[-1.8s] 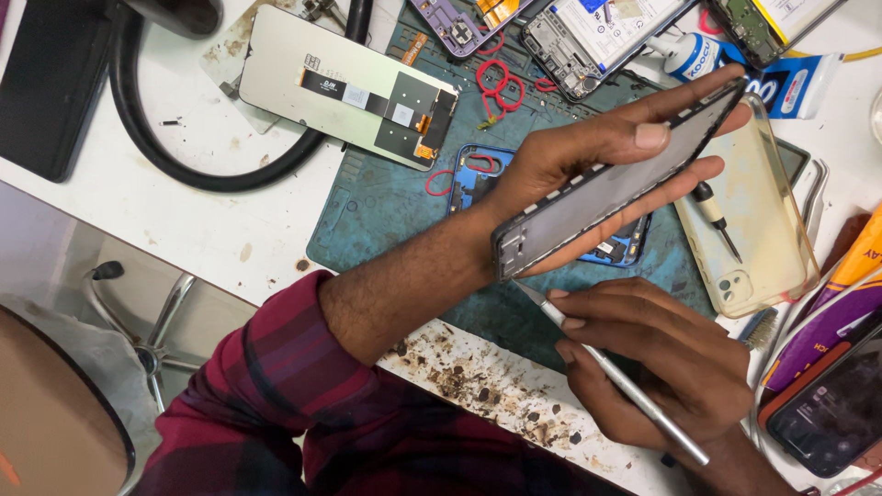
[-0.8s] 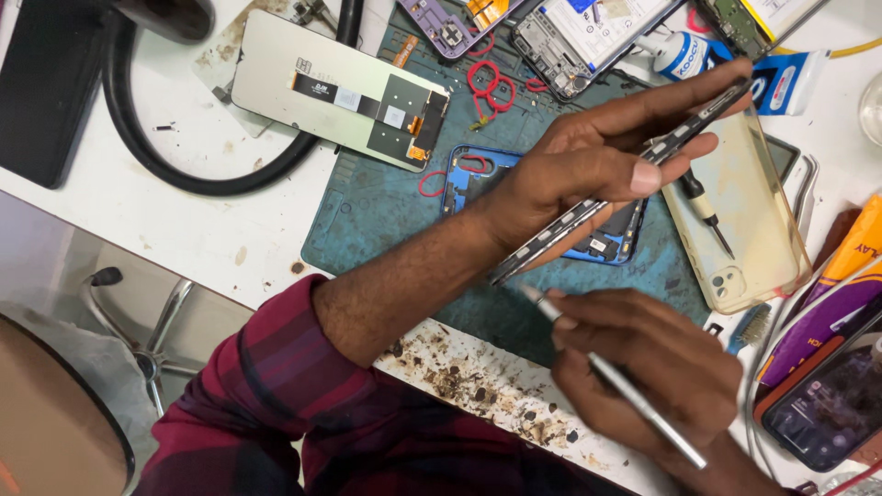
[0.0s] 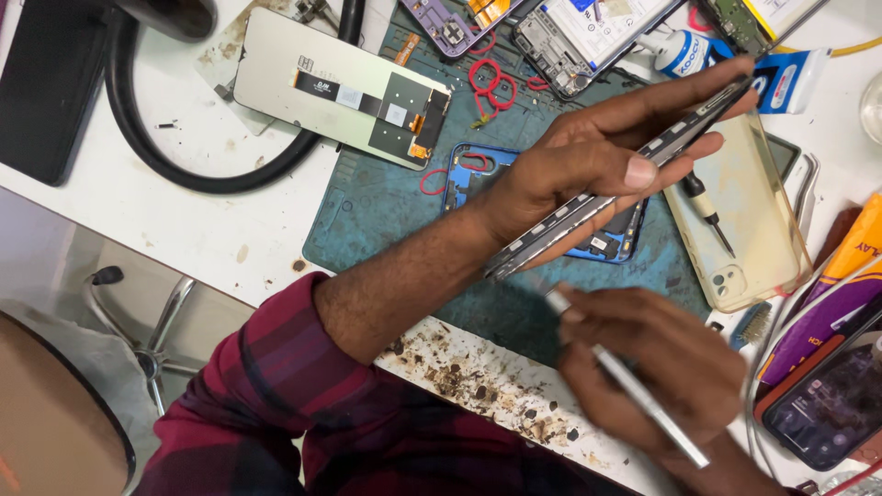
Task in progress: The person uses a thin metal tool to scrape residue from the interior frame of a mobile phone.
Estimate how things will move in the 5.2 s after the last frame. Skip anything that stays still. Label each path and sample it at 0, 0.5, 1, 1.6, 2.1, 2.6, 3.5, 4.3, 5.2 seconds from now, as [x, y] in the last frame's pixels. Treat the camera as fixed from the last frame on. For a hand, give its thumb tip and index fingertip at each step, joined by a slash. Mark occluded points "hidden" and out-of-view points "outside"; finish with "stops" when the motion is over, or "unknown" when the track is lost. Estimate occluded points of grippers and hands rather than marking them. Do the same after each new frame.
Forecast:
silver craft knife: [617, 369] [641, 356] [610, 370] [613, 369] [669, 329] [641, 345] [657, 342] [675, 327] [635, 345]
left hand: [638, 182]/[696, 99] [638, 182]/[695, 99] [639, 185]/[702, 98] [643, 181]/[702, 96] [639, 176]/[701, 93] [637, 186]/[714, 99] [634, 182]/[718, 99] [624, 168]/[716, 88] [619, 152]/[689, 69]
right hand: [556, 333]/[572, 321] [588, 318]/[601, 308] [564, 347]/[574, 331] [560, 348]/[573, 332] [624, 300]/[635, 286] [591, 318]/[597, 302] [605, 312]/[612, 294] [627, 303]/[632, 283] [591, 310]/[604, 295]

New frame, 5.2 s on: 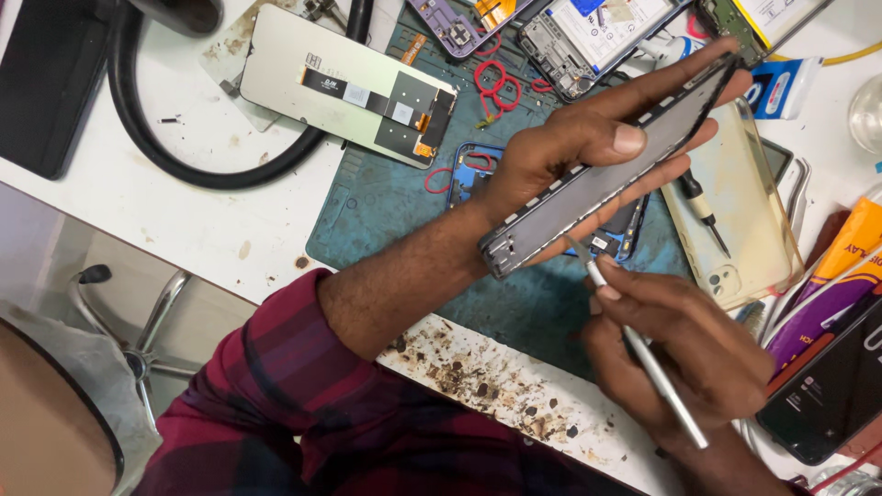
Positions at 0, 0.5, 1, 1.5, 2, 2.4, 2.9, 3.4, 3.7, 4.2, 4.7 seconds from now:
black phone frame with gray interior: [611, 171] [612, 165] [610, 164] [605, 155] [600, 148] [594, 147] [602, 159] [587, 150] [597, 153] [581, 145] [576, 165]
silver craft knife: [637, 343] [612, 365] [606, 367] [616, 361] [622, 351] [594, 376] [628, 353] [591, 373] [602, 375] [636, 335] [655, 358]
left hand: [623, 156]/[688, 79] [627, 162]/[677, 78] [626, 165]/[673, 77] [613, 165]/[652, 65] [610, 165]/[649, 64] [606, 164]/[644, 61] [612, 164]/[650, 56] [607, 161]/[648, 51] [605, 158]/[645, 49] [587, 139]/[630, 30] [569, 118]/[653, 42]
right hand: [593, 310]/[606, 295] [558, 331]/[569, 316] [559, 351]/[571, 331] [575, 344]/[572, 331] [574, 332]/[575, 332] [550, 344]/[563, 331] [579, 332]/[578, 332] [551, 332]/[563, 326] [550, 336]/[564, 321] [599, 324]/[596, 316] [581, 317]/[604, 307]

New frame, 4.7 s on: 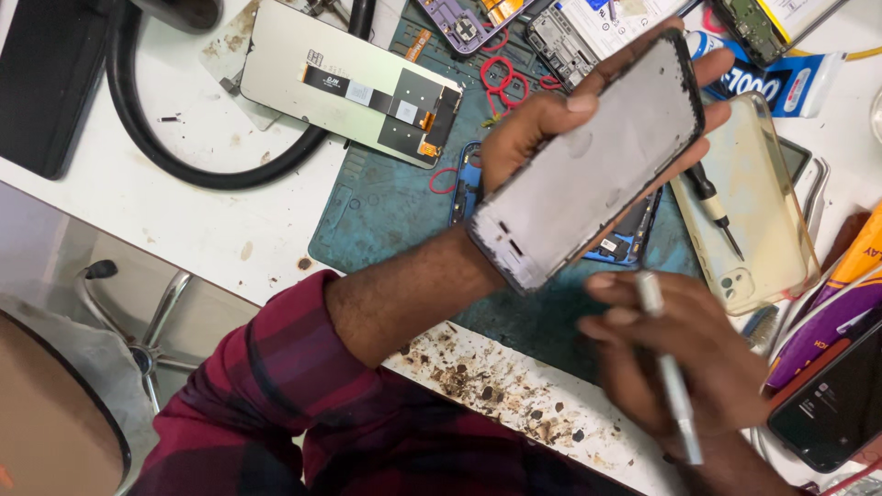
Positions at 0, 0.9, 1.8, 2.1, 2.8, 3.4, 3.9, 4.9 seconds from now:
black phone frame with gray interior: [587, 161] [602, 194] [613, 200] [605, 262] [702, 109] [663, 157] [645, 247] [640, 254]
silver craft knife: [667, 361] [678, 343] [711, 358] [760, 290] [820, 261] [869, 253] [812, 342] [719, 323]
left hand: [581, 112]/[669, 33] [610, 150]/[671, 81] [638, 160]/[693, 101] [694, 219]/[745, 199] [570, 27]/[731, 75] [602, 49]/[734, 100] [693, 141]/[773, 150] [671, 165]/[709, 262]
right hand: [590, 318]/[615, 308] [610, 306]/[649, 315] [634, 337]/[682, 345] [675, 272]/[740, 271] [751, 222]/[791, 241] [825, 222]/[874, 181] [792, 307]/[819, 269] [680, 284]/[701, 285]

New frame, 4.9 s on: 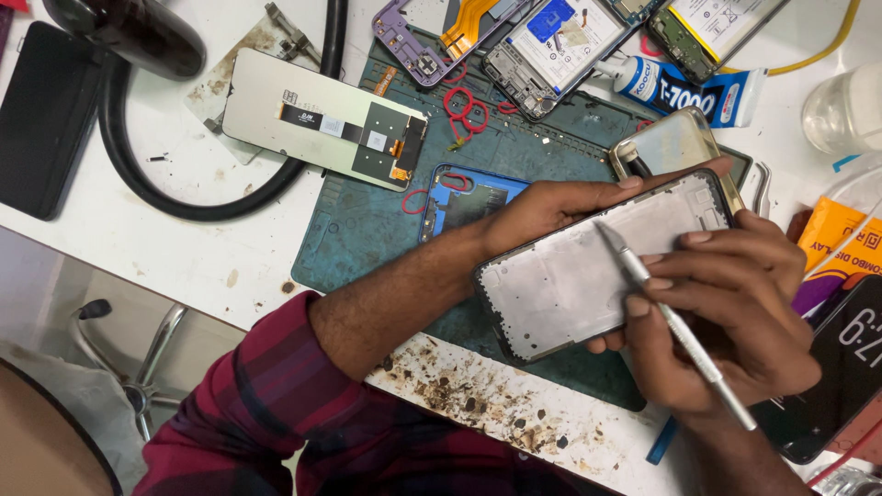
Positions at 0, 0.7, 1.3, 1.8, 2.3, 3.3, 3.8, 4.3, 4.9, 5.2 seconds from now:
silver craft knife: [675, 324] [664, 327] [669, 326] [669, 327] [701, 316] [739, 298] [753, 298] [772, 321] [748, 299] [587, 371]
left hand: [623, 183]/[668, 269] [623, 183]/[673, 236] [618, 185]/[673, 245] [623, 182]/[673, 250] [614, 188]/[683, 206] [606, 189]/[664, 271] [623, 188]/[693, 190] [623, 188]/[689, 231] [620, 180]/[683, 260] [621, 174]/[673, 216]
right hand: [638, 290]/[656, 289] [624, 293]/[643, 288] [630, 281]/[644, 281] [630, 293]/[648, 290] [661, 272]/[676, 276] [703, 263]/[715, 268] [727, 254]/[737, 272] [744, 269]/[775, 271] [750, 282]/[749, 257] [559, 347]/[571, 341]

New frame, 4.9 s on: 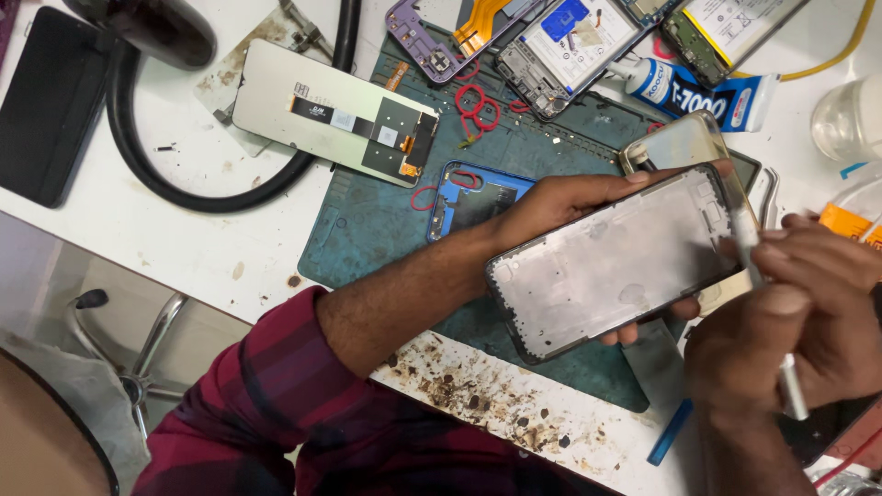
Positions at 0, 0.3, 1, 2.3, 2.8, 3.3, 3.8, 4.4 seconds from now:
silver craft knife: [765, 298] [599, 367] [637, 342] [653, 331] [659, 336] [764, 279] [729, 292] [760, 285]
left hand: [635, 177]/[694, 260] [635, 172]/[684, 215] [636, 174]/[685, 212] [628, 178]/[675, 211] [637, 179]/[681, 216] [634, 179]/[692, 233] [635, 179]/[680, 253] [648, 178]/[706, 179]
right hand: [768, 280]/[765, 256] [570, 342]/[584, 336] [612, 315]/[621, 306] [628, 300]/[635, 289] [634, 307]/[638, 306] [724, 258]/[729, 245] [701, 261]/[715, 253] [743, 263]/[753, 262]

